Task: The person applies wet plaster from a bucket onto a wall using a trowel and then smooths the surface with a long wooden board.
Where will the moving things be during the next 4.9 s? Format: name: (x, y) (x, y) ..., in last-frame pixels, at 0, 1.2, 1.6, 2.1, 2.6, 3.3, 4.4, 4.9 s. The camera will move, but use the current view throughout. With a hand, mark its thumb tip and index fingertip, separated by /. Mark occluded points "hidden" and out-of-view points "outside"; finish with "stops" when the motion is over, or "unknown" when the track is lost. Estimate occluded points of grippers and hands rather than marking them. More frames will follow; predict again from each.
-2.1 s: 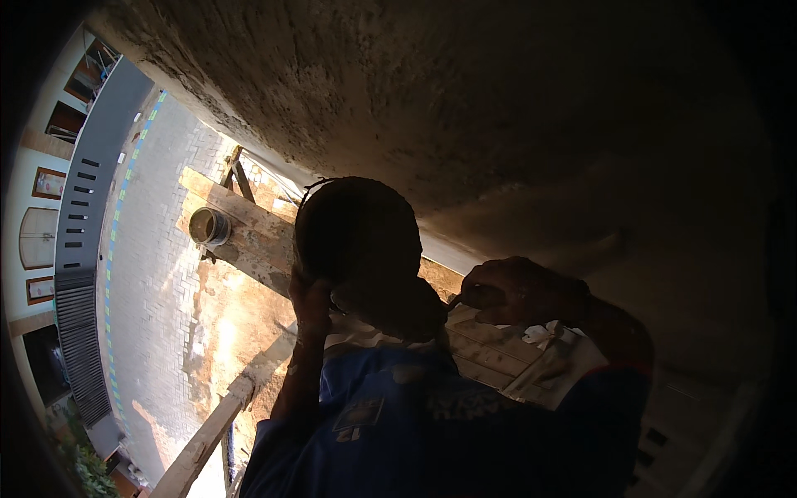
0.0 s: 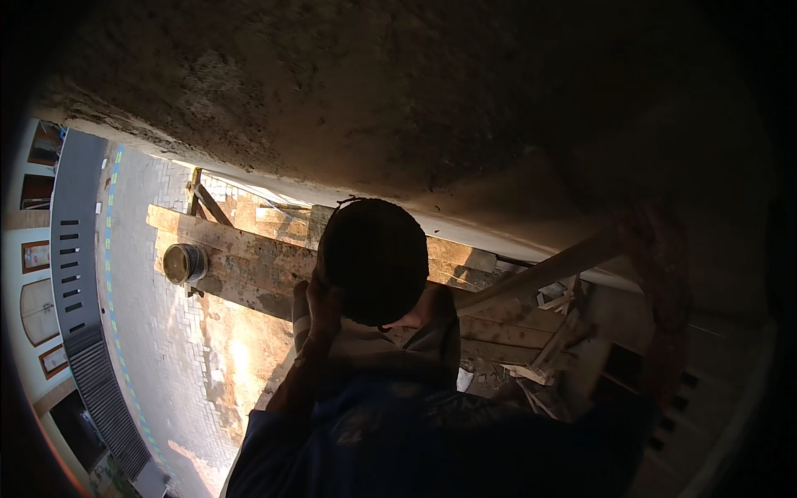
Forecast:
black plaster bucket: (372, 260) (324, 248) (282, 274) (288, 286) (293, 289) (226, 245) (321, 282) (378, 231)
wooden-handled trowel: hidden (372, 248) (380, 311) (409, 249) (404, 246) (274, 170) (760, 191) hidden
left hand: (342, 288)/(331, 263) (291, 300)/(271, 268) (269, 318)/(254, 303) (264, 348)/(236, 310) (257, 345)/(218, 276) (182, 350)/(148, 280) (270, 352)/(231, 296) (331, 325)/(277, 260)
right hand: (626, 229)/(612, 197) (412, 270)/(397, 245) (424, 285)/(406, 250) (479, 255)/(460, 228) (414, 281)/(397, 259) (701, 375)/(524, 65) unknown

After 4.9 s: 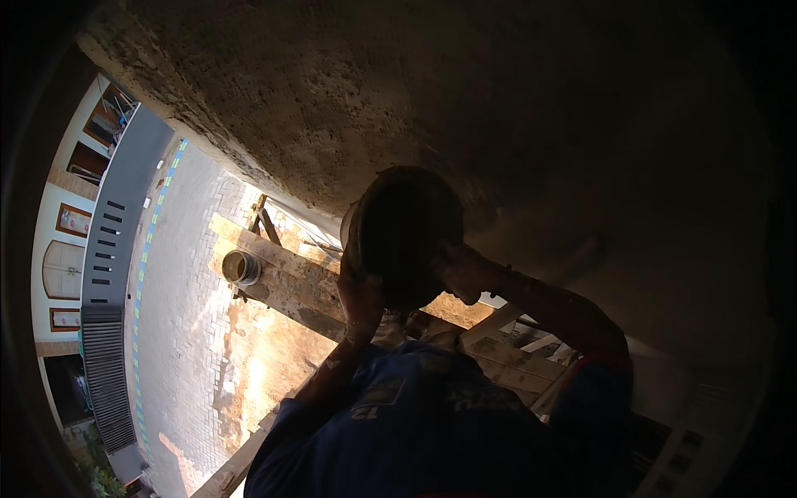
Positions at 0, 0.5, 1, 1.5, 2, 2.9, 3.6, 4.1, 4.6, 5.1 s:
black plaster bucket: (402, 237) (389, 241) (390, 246) (392, 240) (403, 244) (412, 245) (414, 265) (441, 253) (451, 240) (409, 242)
wooden-handled trowel: hidden hidden hidden hidden hidden (500, 235) hidden (679, 149) (605, 213) (536, 262)
left hand: (375, 274)/(356, 243) (357, 271)/(345, 235) (351, 274)/(343, 243) (356, 267)/(346, 235) (375, 268)/(360, 227) (367, 272)/(353, 241) (377, 295)/(365, 260) (401, 282)/(387, 233) (402, 265)/(386, 221) (382, 266)/(366, 231)
right hand: (447, 286)/(438, 273) (426, 276)/(413, 250) (432, 269)/(419, 251) (452, 266)/(440, 258) (456, 263)/(453, 254) (542, 268)/(538, 214) (711, 105)/(694, 49) (499, 260)/(492, 249) (486, 277)/(476, 250) (601, 285)/(593, 224)

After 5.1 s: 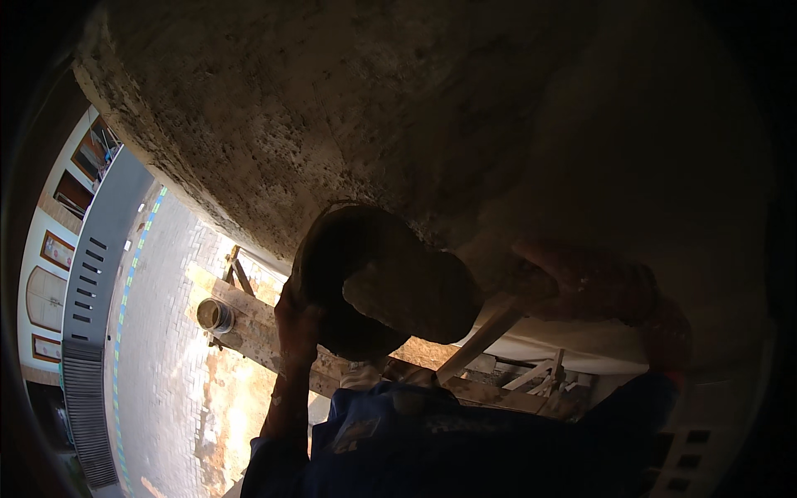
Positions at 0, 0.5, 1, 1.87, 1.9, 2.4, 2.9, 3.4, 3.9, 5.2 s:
black plaster bucket: (355, 281) (366, 296) (360, 290) (351, 275) (351, 278) (323, 270) (289, 285) (275, 310) (324, 292) (311, 266)
wooden-handled trowel: (461, 293) hidden hidden hidden hidden (373, 261) (296, 185) hidden (466, 195) (375, 230)
left hand: (329, 302)/(318, 271) (327, 318)/(317, 284) (320, 314)/(310, 275) (317, 297)/(302, 253) (318, 297)/(303, 254) (292, 298)/(276, 258) (265, 312)/(246, 279) (268, 328)/(248, 302) (283, 328)/(264, 297) (274, 293)/(255, 259)
right hand: (533, 310)/(521, 251) (579, 220)/(573, 184) (450, 246)/(431, 251) (412, 296)/(404, 281) (410, 298)/(401, 285) (418, 273)/(403, 256) (407, 206)/(373, 132) unknown

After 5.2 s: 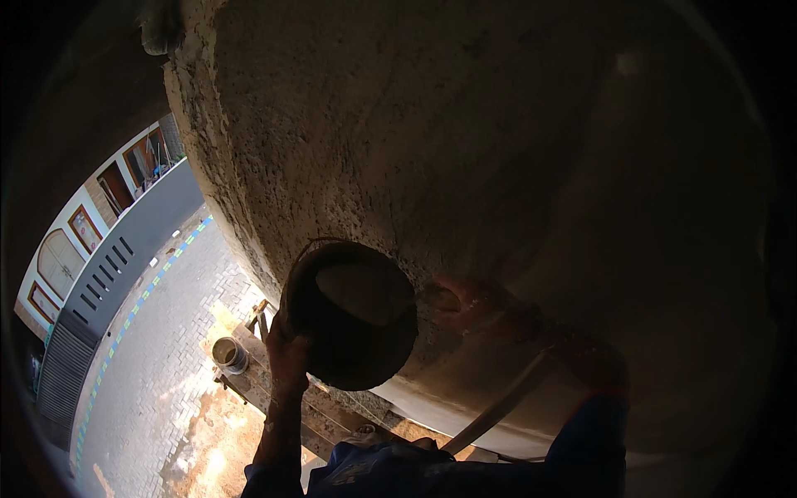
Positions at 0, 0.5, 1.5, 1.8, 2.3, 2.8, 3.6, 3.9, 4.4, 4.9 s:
black plaster bucket: (349, 315) (333, 331) (314, 352) (287, 364) (264, 379) stops
wooden-handled trowel: (401, 296) (517, 131) (316, 350) (273, 376) (273, 376) (273, 376) (276, 377) (249, 373) (219, 358) (221, 347)
left hand: (312, 332)/(299, 304) (277, 365)/(262, 335) (302, 383)/(295, 371) (293, 395)/(288, 394) (275, 399)/(272, 410) (285, 407)/(284, 417) (272, 364)/(266, 357) (245, 367)/(239, 363) (213, 355)/(209, 357) (267, 377)/(258, 374)
right hand: (442, 318)/(435, 281) (553, 154)/(530, 105) (347, 359)/(328, 344) (388, 393)/(383, 383) (440, 446)/(446, 443) (440, 445)/(446, 450) (438, 455)/(439, 460) (431, 446)/(431, 451) (444, 451)/(448, 455) (452, 470)/(469, 477)

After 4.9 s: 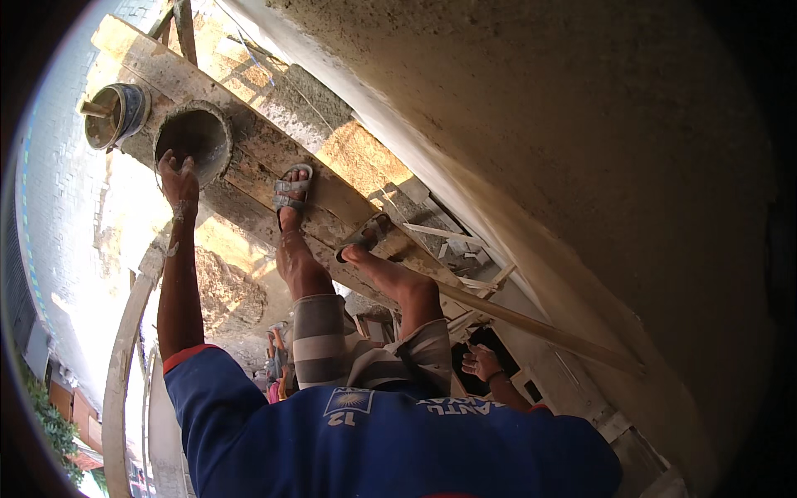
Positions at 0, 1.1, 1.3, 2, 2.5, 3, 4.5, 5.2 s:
long wooden board: (536, 327) (530, 342) (516, 325) (466, 272) (535, 307) (598, 125) (377, 117) (363, 90)
left hand: (187, 156)/(169, 150) (390, 246)/(379, 234) (435, 276)/(421, 264) (396, 217)/(420, 209) (458, 252)/(448, 244) (526, 261)/(478, 224) (341, 89)/(348, 95) (319, 53)/(325, 60)
right hand: (470, 346)/(476, 345) (545, 365)/(561, 360) (559, 376)/(567, 374) (539, 348)/(534, 333) (590, 370)/(603, 365) (537, 337)/(578, 285) (435, 163)/(430, 155) (419, 142)/(413, 135)

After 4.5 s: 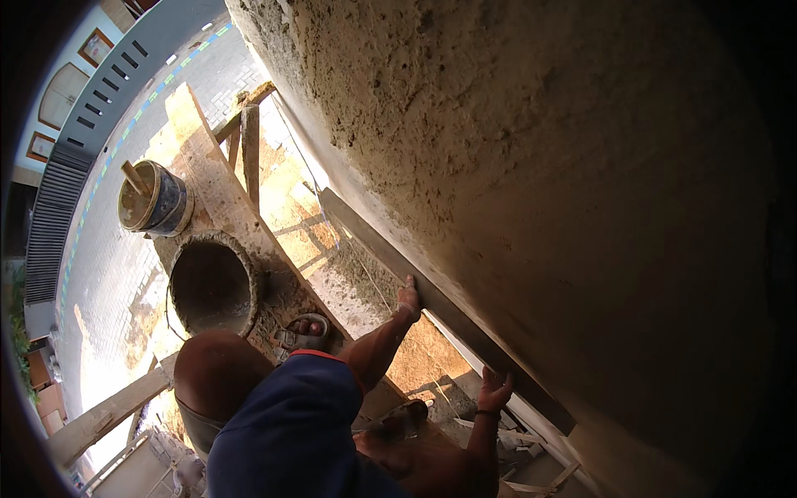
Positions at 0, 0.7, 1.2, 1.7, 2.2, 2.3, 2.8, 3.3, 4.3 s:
long wooden board: (448, 314) (434, 278) (420, 246) (440, 254) (482, 273) (492, 282) (488, 395) hidden hidden
left hand: (409, 273)/(416, 282) (389, 223)/(394, 234) (358, 173)/(368, 186) (369, 169)/(387, 186) (420, 189)/(437, 198) (435, 213)/(452, 214) (424, 348)/(445, 344) (235, 437)/(333, 433) (325, 412)/(375, 413)
right hand: (513, 374)/(507, 363) (493, 345)/(486, 337) (485, 323)/(480, 312) (509, 345)/(506, 333) (558, 392)/(557, 382) (570, 410)/(569, 395) outside/(624, 489) unknown

